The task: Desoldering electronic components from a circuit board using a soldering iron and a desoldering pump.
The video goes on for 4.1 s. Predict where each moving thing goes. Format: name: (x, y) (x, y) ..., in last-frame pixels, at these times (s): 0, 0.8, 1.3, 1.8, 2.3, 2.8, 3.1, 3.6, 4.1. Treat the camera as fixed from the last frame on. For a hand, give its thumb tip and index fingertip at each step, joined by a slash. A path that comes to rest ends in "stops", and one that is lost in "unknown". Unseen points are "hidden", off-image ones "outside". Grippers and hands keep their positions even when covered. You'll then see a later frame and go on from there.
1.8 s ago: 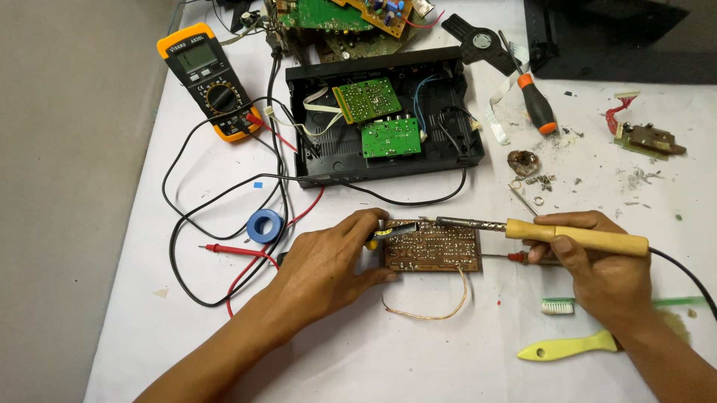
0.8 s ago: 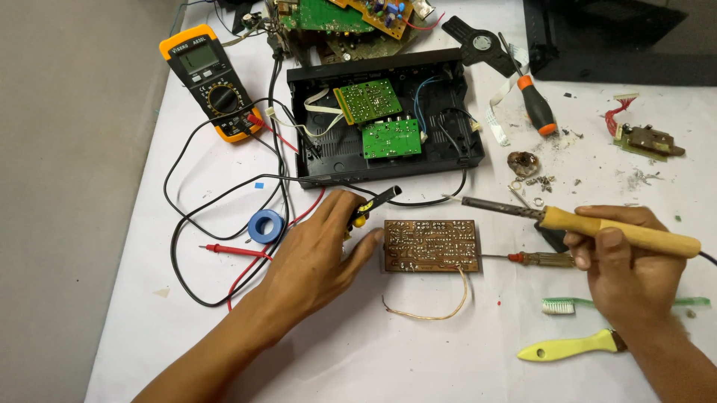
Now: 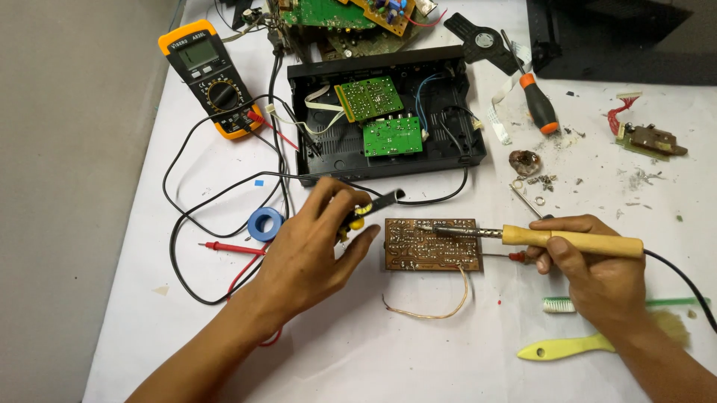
wooden-handled soldering iron: (532, 237) (532, 234) (529, 236) (532, 237) (529, 238) (624, 208) (664, 193) (633, 193) (638, 198)
black and yellow desoldering pump: (354, 221) (367, 237) stops
left hand: (373, 231)/(367, 204) (393, 281)/(384, 217) (391, 279)/(385, 223) stops
right hand: (553, 235)/(539, 226) (553, 236)/(541, 226) (551, 238)/(535, 228) (555, 236)/(542, 226) (550, 239)/(539, 228) (662, 207)/(639, 201) outside/(681, 188) (666, 187)/(655, 187) (684, 199)/(659, 193)

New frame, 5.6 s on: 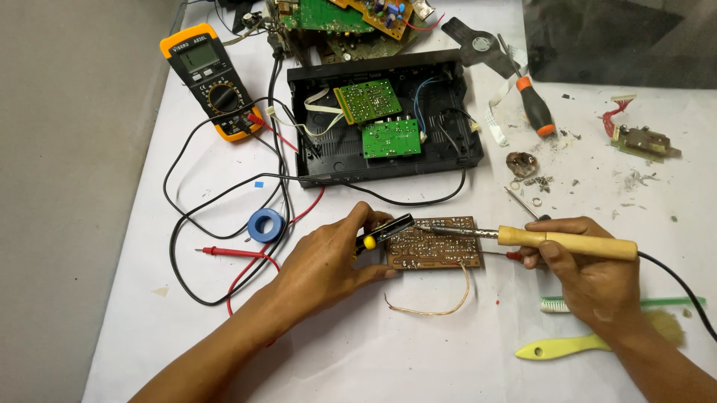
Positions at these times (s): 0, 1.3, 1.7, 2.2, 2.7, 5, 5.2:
wooden-handled soldering iron: (527, 238) (528, 234) (528, 236) (528, 237) (530, 234) (713, 200) (577, 230)
left hand: (395, 277)/(381, 225) (392, 277)/(384, 223) (392, 277)/(384, 224) (392, 277)/(384, 224) (392, 277)/(384, 225) (387, 258)/(365, 221) (385, 258)/(365, 224)
right hand: (546, 242)/(536, 229) (548, 239)/(536, 226) (547, 237)/(536, 225) (549, 237)/(535, 226) (549, 235)/(538, 224) outside/(707, 200) (607, 227)/(593, 221)

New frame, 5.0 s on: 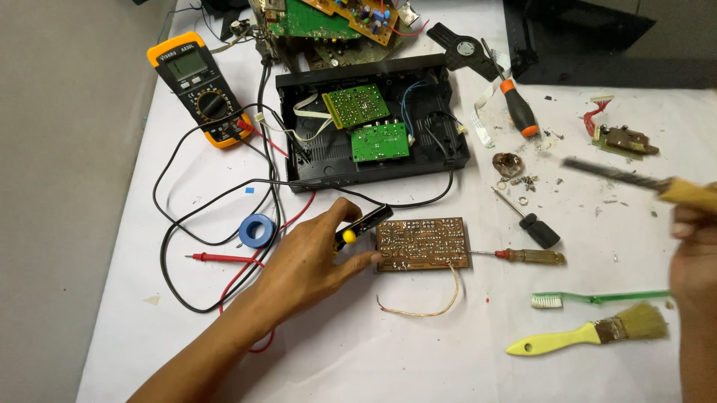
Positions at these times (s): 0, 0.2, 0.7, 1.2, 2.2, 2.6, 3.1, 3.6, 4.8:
wooden-handled soldering iron: (688, 195) (561, 227) (516, 236) stops
black and yellow desoldering pump: (348, 234) (347, 236) (347, 235) (332, 209) (339, 198) (322, 200) (329, 204) stops
left hand: (377, 260)/(355, 224) (376, 260)/(355, 227) (375, 256)/(355, 234) (354, 225)/(347, 199) (367, 204)/(343, 196) (347, 206)/(322, 200) (353, 209)/(355, 189) (355, 214)/(331, 194) (353, 213)/(331, 189)
right hand: (701, 205)/(683, 194) (589, 223)/(576, 218) (534, 240)/(524, 226) stops

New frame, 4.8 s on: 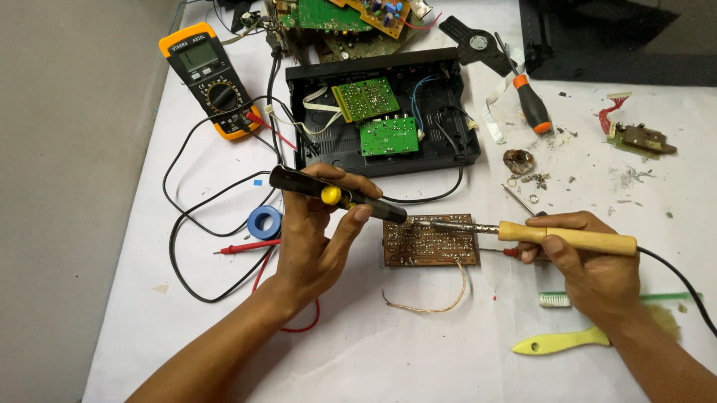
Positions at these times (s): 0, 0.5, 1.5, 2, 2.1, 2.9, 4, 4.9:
wooden-handled soldering iron: (527, 234) (524, 235) (524, 235) (524, 232) (525, 232) (525, 229) (552, 226) (540, 231)
black and yellow desoldering pump: (338, 196) (329, 192) (328, 191) (330, 192) (330, 192) (330, 192) (323, 190) (321, 190)
left hand: (362, 207)/(340, 182) (350, 199)/(328, 173) (351, 198)/(329, 173) (353, 199)/(328, 174) (353, 199)/(328, 175) (353, 200)/(329, 174) (346, 197)/(321, 172) (345, 195)/(319, 172)
right hand: (548, 237)/(535, 224) (543, 237)/(534, 226) (545, 237)/(534, 224) (544, 237)/(533, 222) (545, 237)/(535, 222) (545, 235)/(536, 221) (581, 227)/(564, 218) (564, 230)/(552, 222)

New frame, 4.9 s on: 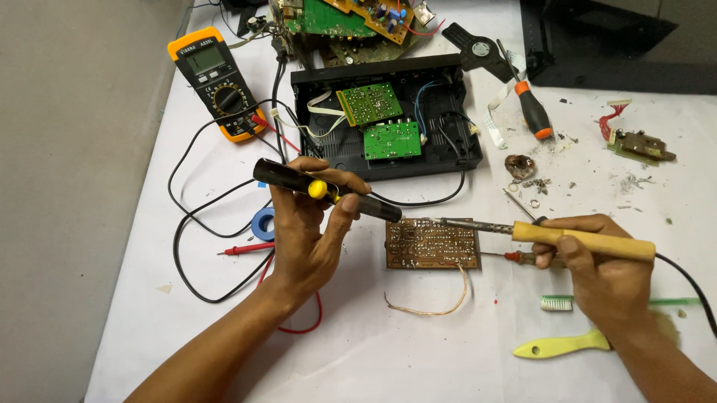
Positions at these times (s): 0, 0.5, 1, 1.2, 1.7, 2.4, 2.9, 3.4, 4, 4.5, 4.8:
wooden-handled soldering iron: (541, 235) (529, 241) (526, 243) (532, 242) (531, 243) (531, 242) (531, 243) (530, 242) (554, 234) stops
black and yellow desoldering pump: (327, 191) (336, 193) (342, 198) (342, 198) (347, 200) (354, 202) (356, 201) (357, 200) (286, 169) (293, 190) (292, 195)
left hand: (350, 197)/(326, 174) (358, 200)/(334, 177) (364, 204)/(341, 179) (363, 205)/(341, 180) (368, 207)/(346, 182) (376, 212)/(354, 185) (378, 210)/(356, 183) (379, 209)/(357, 181) (292, 174)/(274, 135) (226, 151)/(291, 208) (279, 192)/(288, 201)
right hand: (565, 234)/(553, 227) (546, 244)/(541, 232) (546, 246)/(539, 234) (550, 244)/(544, 232) (550, 244)/(544, 234) (550, 244)/(543, 234) (549, 245)/(543, 234) (548, 245)/(543, 234) (578, 234)/(569, 227) stops

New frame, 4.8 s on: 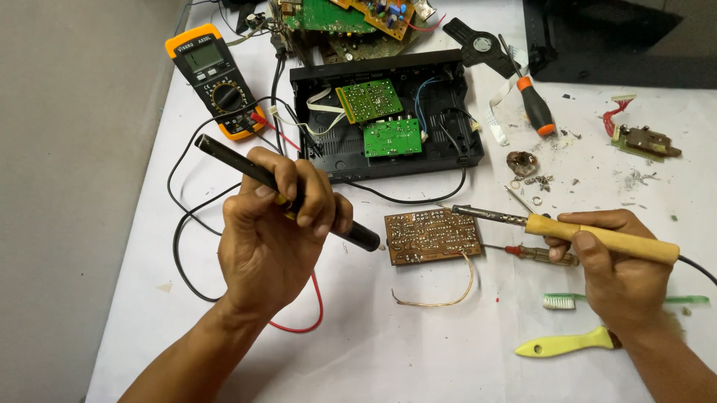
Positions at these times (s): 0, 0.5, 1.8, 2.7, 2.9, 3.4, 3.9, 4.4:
wooden-handled soldering iron: (556, 228) (528, 235) (533, 234) (532, 234) (531, 234) (531, 234) (524, 238) (522, 237)
black and yellow desoldering pump: (289, 194) (312, 175) (286, 182) (299, 191) (308, 189) (299, 162) (331, 178) (337, 179)
left hand: (276, 190)/(286, 200) (337, 188)/(325, 148) (280, 184)/(300, 203) (296, 188)/(305, 195) (350, 240)/(317, 164) (327, 171)/(326, 144) (356, 190)/(345, 178) (361, 192)/(351, 176)
right hand: (580, 229)/(571, 221) (548, 242)/(540, 227) (552, 242)/(545, 226) (552, 242)/(544, 226) (552, 242)/(543, 226) (552, 243)/(542, 227) (544, 246)/(535, 228) (541, 246)/(532, 228)

